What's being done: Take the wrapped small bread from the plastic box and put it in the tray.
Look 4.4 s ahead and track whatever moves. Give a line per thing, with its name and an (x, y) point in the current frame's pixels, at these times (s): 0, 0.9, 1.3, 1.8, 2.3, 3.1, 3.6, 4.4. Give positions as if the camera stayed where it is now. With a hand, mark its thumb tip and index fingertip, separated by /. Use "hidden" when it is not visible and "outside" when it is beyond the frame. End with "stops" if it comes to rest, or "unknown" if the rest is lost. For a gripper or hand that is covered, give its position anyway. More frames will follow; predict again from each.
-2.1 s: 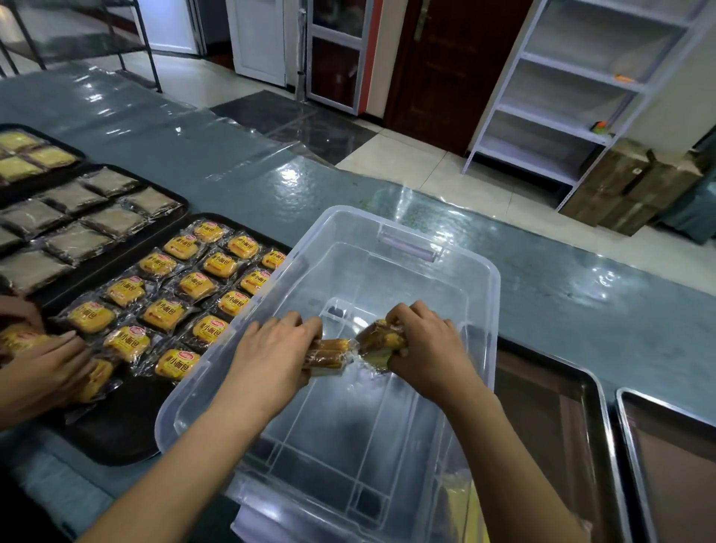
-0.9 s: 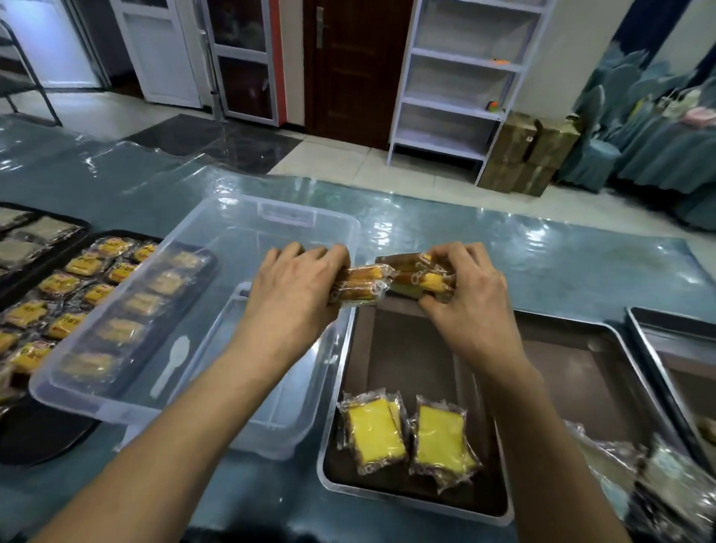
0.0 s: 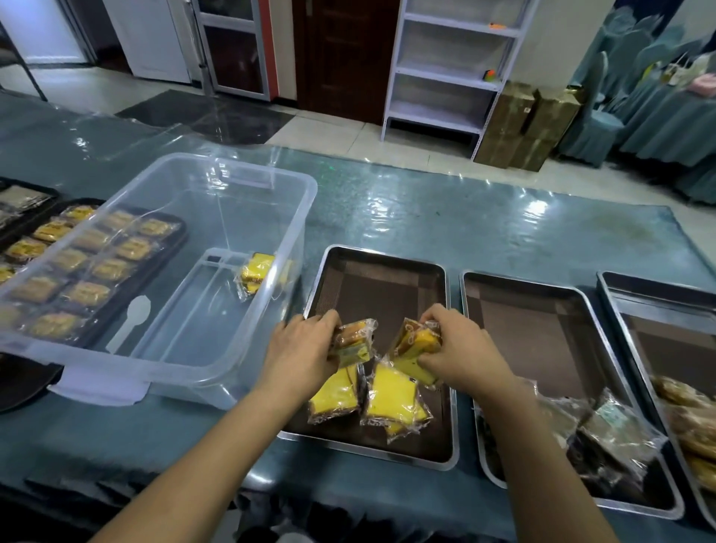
wrapped yellow bread slice: (352, 341) (333, 376) (332, 377) (330, 381) (324, 380) stops
stack of wrapped yellow bread: (414, 347) (403, 390) stops
left hand: (345, 354)/(336, 330) (337, 377)/(315, 353) (333, 373)/(307, 349) (331, 346)/(325, 323) (300, 281)/(299, 261) (148, 250)/(151, 233) (133, 239)/(137, 223) (152, 240)/(159, 228)
right hand: (417, 360)/(418, 333) (405, 382)/(407, 342) (402, 375)/(400, 335) (386, 335)/(385, 307) (331, 263)/(328, 236) (223, 231)/(220, 209) (218, 241)/(219, 224) (242, 286)/(269, 256)

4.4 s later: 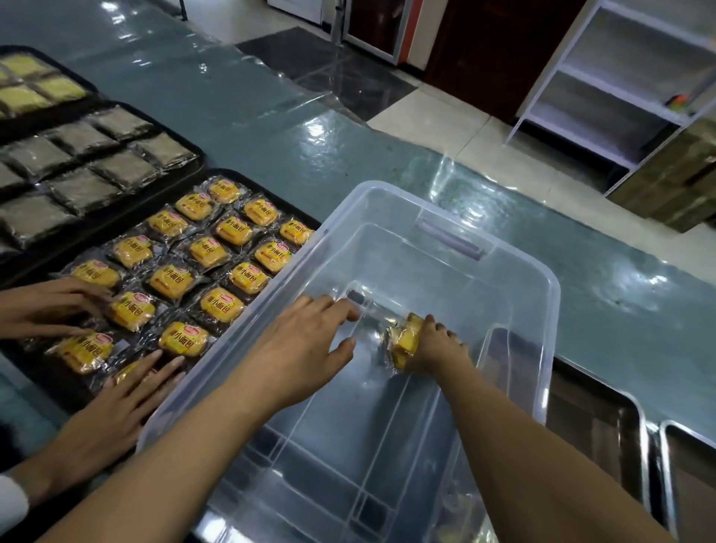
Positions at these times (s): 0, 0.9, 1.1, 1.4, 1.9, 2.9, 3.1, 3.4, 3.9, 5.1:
wrapped yellow bread slice: (407, 339) (401, 333) (414, 319) (425, 314) (428, 317) (437, 310) (450, 305) (482, 298) (595, 334) outside
wrapped yellow bread slice: (398, 357) (398, 357) (398, 357) (398, 357) (399, 369) (378, 317) (389, 299) (406, 291) (494, 317) outside
left hand: (358, 333)/(361, 307) (368, 345)/(370, 318) (378, 353)/(380, 326) (387, 378)/(389, 348) (384, 400)/(398, 353) (362, 352)/(371, 304) (372, 341)/(379, 291) (389, 338)/(399, 279) (472, 374)/(489, 302) outside
right hand: (396, 360)/(429, 323) (403, 371)/(416, 317) (416, 358)/(429, 302) (423, 351)/(441, 296) (423, 353)/(441, 298) (433, 352)/(448, 289) (445, 348)/(463, 279) (473, 341)/(502, 265) (572, 381)/(625, 293) outside

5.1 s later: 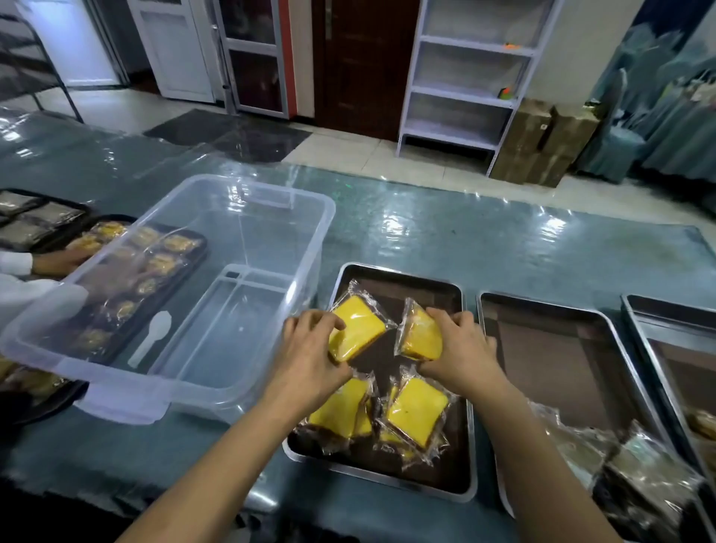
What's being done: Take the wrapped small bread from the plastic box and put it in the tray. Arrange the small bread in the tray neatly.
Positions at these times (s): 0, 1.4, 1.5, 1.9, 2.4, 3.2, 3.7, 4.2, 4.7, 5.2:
wrapped yellow bread slice: (420, 333) (418, 412) stops
wrapped yellow bread slice: (356, 326) (341, 373) (341, 368) (348, 352) (363, 343) (374, 327) (377, 296) (377, 283) stops
left hand: (349, 362)/(345, 322) (331, 409)/(336, 380) (331, 398)/(337, 370) (337, 366)/(342, 352) (355, 355)/(352, 345) (369, 352)/(365, 343) (376, 327)/(368, 306) (373, 320)/(366, 293) (373, 317)/(367, 294) (371, 323)/(365, 298)
right hand: (416, 365)/(430, 305) (363, 386)/(355, 365) (363, 382)/(357, 361) (367, 368)/(367, 356) (375, 362)/(376, 355) (379, 352)/(380, 348) (385, 320)/(384, 303) (382, 319)/(384, 295) (387, 320)/(389, 297) (389, 327)/(392, 312)

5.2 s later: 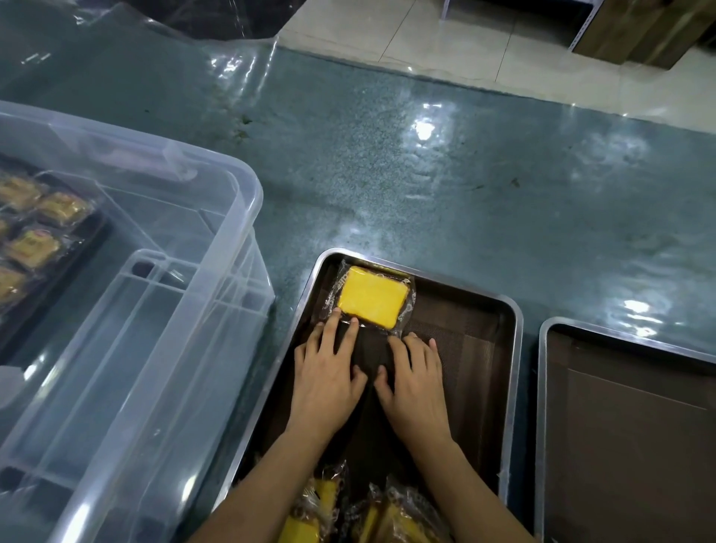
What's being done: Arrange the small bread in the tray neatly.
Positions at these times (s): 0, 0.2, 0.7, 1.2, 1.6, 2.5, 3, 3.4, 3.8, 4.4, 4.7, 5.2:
wrapped yellow bread slice: (299, 530) (299, 530) (299, 530) (299, 530) (299, 530) (299, 530) (286, 523) (280, 522) (285, 509) (288, 496) (280, 494) (290, 485)
wrapped yellow bread slice: (373, 297) (372, 297) (375, 284) (378, 273) (380, 280) stops
left hand: (357, 366)/(351, 319) (355, 367)/(350, 322) (363, 352)/(350, 306) (358, 344)/(351, 302) (358, 348)/(355, 311) (321, 466)/(332, 418) outside outside outside outside outside/(159, 542) outside
right hand: (386, 370)/(394, 342) (385, 362)/(390, 335) (380, 355)/(392, 322) (389, 343)/(399, 314) (399, 343)/(405, 318) (391, 426)/(385, 397) (321, 519)/(300, 499) outside/(280, 534) outside/(278, 520) outside/(274, 506) (263, 510)/(276, 458) (292, 504)/(295, 492)

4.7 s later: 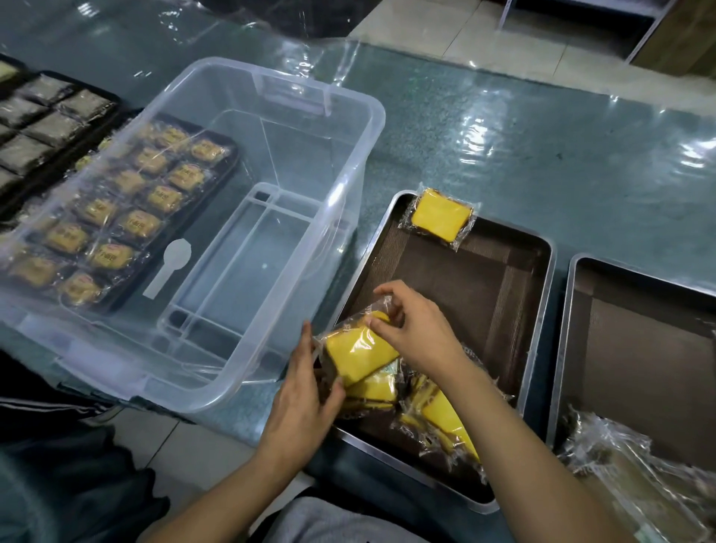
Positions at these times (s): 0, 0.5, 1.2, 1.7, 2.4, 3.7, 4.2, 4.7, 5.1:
wrapped yellow bread slice: (359, 348) (362, 353) (388, 310) (434, 295) (487, 293) (506, 246) (508, 240) stops
left hand: (347, 382)/(307, 321) (353, 402)/(351, 376) (395, 337)/(386, 318) (431, 321)/(422, 305) (464, 313)/(468, 295) (476, 287)/(480, 254) (479, 281)/(482, 250) (471, 288)/(477, 254) (443, 301)/(446, 272)
right hand: (366, 320)/(374, 294) (381, 328)/(380, 326) (405, 312)/(407, 313) (450, 304)/(450, 309) (490, 324)/(494, 321) (490, 290)/(512, 274) (498, 281)/(512, 269) (490, 286)/(500, 269) (468, 293)/(470, 278)

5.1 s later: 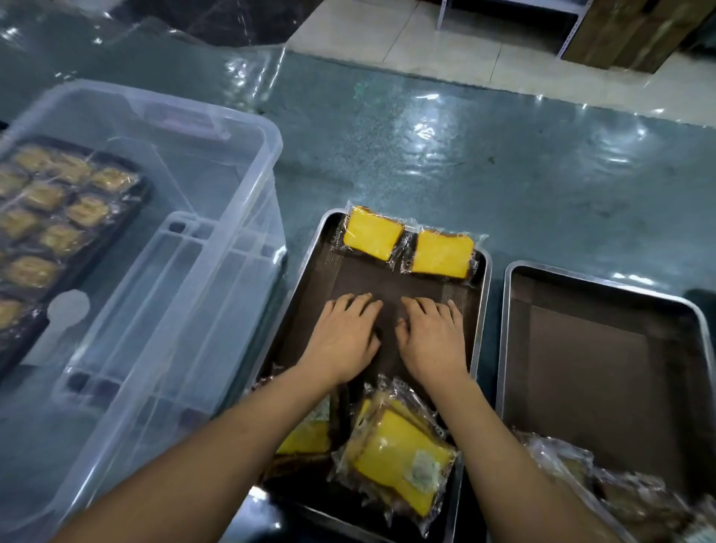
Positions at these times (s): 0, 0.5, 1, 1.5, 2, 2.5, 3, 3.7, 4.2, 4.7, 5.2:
wrapped yellow bread slice: (304, 427) (304, 427) (293, 422) (288, 417) (282, 421) (287, 405) (316, 365) (344, 324) (352, 292) (357, 278) (356, 277)
left hand: (376, 331)/(379, 298) (290, 396)/(303, 360) (255, 482)/(263, 425) (252, 467)/(259, 420) (245, 434)/(243, 386) (262, 463)/(268, 424) (303, 406)/(303, 364) (334, 360)/(335, 329) (342, 321)/(343, 294) (345, 307)/(347, 280) (346, 314)/(348, 282)
right hand: (403, 319)/(406, 300) (348, 370)/(342, 351) (299, 455)/(303, 402) (313, 453)/(303, 405) (296, 402)/(301, 379) (297, 434)/(299, 421) (319, 395)/(329, 378) (343, 354)/(355, 331) (355, 321)/(363, 299) (364, 307)/(368, 284) (368, 309)/(368, 287)

